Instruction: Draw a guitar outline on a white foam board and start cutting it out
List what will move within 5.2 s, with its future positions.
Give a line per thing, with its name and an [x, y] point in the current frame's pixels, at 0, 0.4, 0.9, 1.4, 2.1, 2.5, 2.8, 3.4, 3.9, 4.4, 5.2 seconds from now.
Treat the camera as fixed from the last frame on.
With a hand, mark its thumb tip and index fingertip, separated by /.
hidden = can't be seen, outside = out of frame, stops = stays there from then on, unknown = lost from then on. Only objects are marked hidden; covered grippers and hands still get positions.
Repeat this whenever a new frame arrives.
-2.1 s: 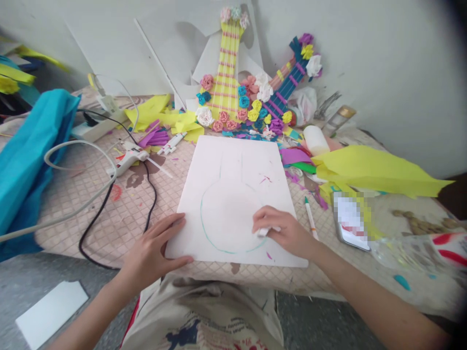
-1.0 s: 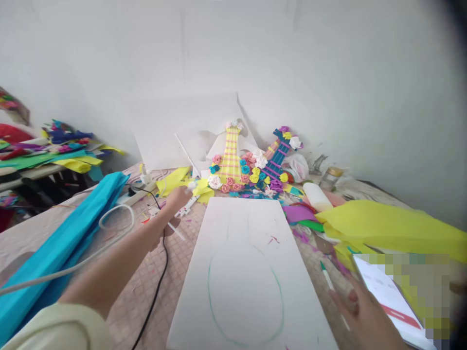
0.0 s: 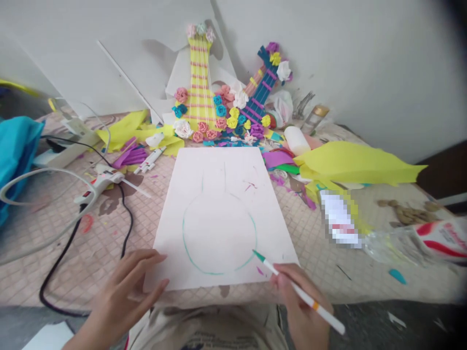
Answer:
white marker with green tip: [298, 291] [258, 321] [261, 319] [291, 320] [298, 228] [261, 189] [256, 186] [257, 188] [258, 189] [259, 192] [266, 201]
left hand: [162, 279]/[164, 260] [173, 286]/[175, 285] [173, 286]/[176, 284] [173, 286]/[175, 286] [166, 286]/[169, 281] [155, 280]/[160, 274] [154, 278]/[161, 274] [155, 275]/[161, 274] [156, 275]/[162, 273] [156, 273]/[162, 273] [159, 272]/[162, 273]
right hand: [281, 277]/[275, 269] [246, 307]/[245, 302] [249, 305]/[247, 300] [277, 304]/[276, 298] [288, 223]/[284, 221] [251, 189]/[254, 193] [247, 188]/[249, 192] [246, 190]/[248, 193] [249, 194]/[250, 196] [251, 197]/[253, 199] [255, 204]/[257, 209]

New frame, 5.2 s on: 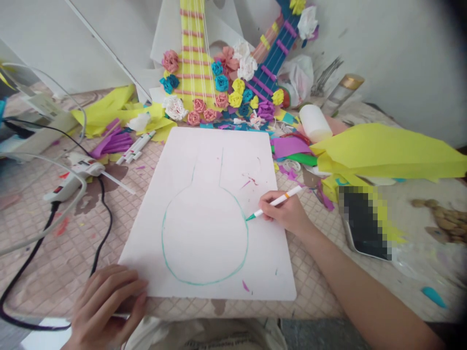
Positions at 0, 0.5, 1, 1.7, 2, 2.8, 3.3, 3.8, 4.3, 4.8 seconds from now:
white marker with green tip: [274, 204] [361, 213] [385, 215] [249, 180] [253, 180] [263, 226] [213, 220] [210, 215] [208, 219] [207, 226]
right hand: [259, 206]/[261, 211] [336, 197]/[324, 189] [374, 204]/[350, 193] [235, 180]/[236, 183] [240, 178]/[240, 183] [254, 221]/[255, 216] [211, 220]/[205, 218] [210, 217]/[204, 216] [208, 222]/[200, 221] [207, 229]/[200, 230]

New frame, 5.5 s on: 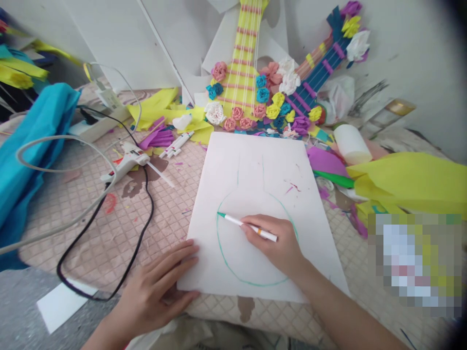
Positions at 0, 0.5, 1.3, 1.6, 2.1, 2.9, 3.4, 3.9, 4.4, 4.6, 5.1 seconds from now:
white foam board: [260, 208] [260, 208] [260, 208] [260, 208] [260, 208] [260, 208] [264, 216] [268, 226] [267, 226] [267, 230] [271, 232]
white marker with green tip: [247, 227] [247, 233] [249, 250] [255, 257] [267, 263] [356, 210] [376, 235] [401, 267] [398, 295] [395, 315] [245, 225]
left hand: [190, 288]/[197, 261] [190, 288]/[198, 261] [191, 287]/[199, 262] [190, 287]/[199, 262] [190, 287]/[199, 262] [186, 283]/[197, 263] [184, 277]/[181, 242] [168, 313]/[180, 243] [162, 212]/[177, 202] [171, 199]/[187, 196] [177, 202]/[186, 199]
right hand: [246, 229]/[241, 228] [246, 236]/[241, 237] [250, 251]/[246, 260] [254, 256]/[254, 266] [265, 261]/[268, 275] [360, 207]/[355, 210] unknown

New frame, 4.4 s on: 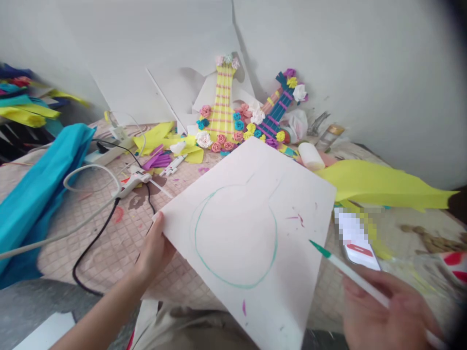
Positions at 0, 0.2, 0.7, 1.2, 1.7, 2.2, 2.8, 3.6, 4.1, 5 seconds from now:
white marker with green tip: [317, 242] [307, 246] [227, 216] [224, 215] [229, 212] [225, 217] [219, 222] [215, 228] [216, 232] [213, 218]
left hand: [164, 215]/[176, 207] [172, 205]/[184, 203] [176, 208]/[183, 205] [177, 208]/[184, 205] [176, 208]/[183, 205] [176, 209]/[183, 205] [176, 209]/[183, 205] [175, 208]/[183, 205] [175, 208]/[183, 206] [173, 203]/[182, 202]

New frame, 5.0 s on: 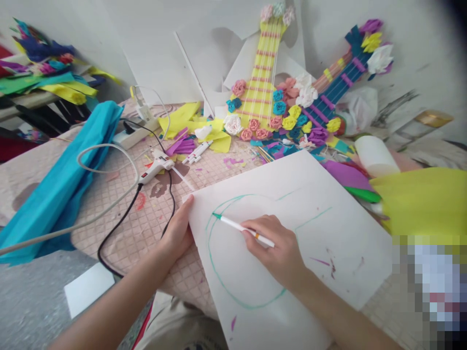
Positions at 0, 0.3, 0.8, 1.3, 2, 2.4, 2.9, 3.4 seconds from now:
white foam board: [286, 243] [287, 244] [286, 245] [287, 245] [286, 246] [270, 208] [292, 209] [291, 216]
white marker with green tip: [243, 229] [241, 235] [240, 242] [246, 258] [254, 262] [433, 269] [412, 237] [429, 295]
left hand: [195, 198]/[204, 197] [195, 198]/[204, 198] [195, 198]/[204, 198] [195, 198]/[204, 198] [194, 199]/[204, 199] [174, 195]/[187, 188] [211, 232]/[214, 214] [202, 209]/[207, 196]
right hand: [248, 233]/[242, 233] [246, 238]/[241, 240] [247, 243]/[243, 247] [251, 254]/[249, 260] [261, 259]/[257, 264] [391, 257]/[391, 246] [393, 230]/[387, 225] [387, 279]/[386, 271]

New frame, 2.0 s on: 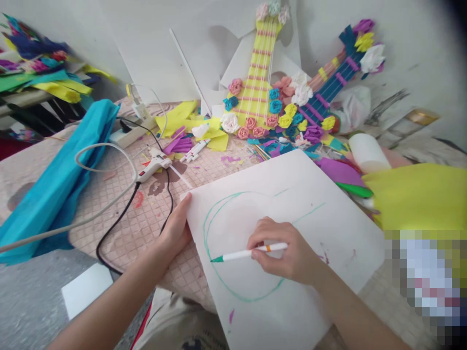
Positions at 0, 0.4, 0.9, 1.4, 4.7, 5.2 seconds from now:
white foam board: [282, 240] [271, 206] [315, 217] [323, 221] stops
crumpled white tissue: [201, 129] [201, 129] [201, 129] [201, 129] [199, 130] [255, 189]
white marker with green tip: [249, 253] [392, 246] [376, 220] [386, 268] [215, 177] [215, 177]
left hand: [192, 196]/[201, 196] [172, 192]/[185, 185] [209, 228]/[211, 210] [199, 205]/[204, 193] [204, 128]/[201, 123] [246, 190]/[240, 191]
right hand: [256, 252]/[253, 256] [377, 246]/[378, 236] [380, 221]/[375, 217] [375, 268]/[374, 261] unknown

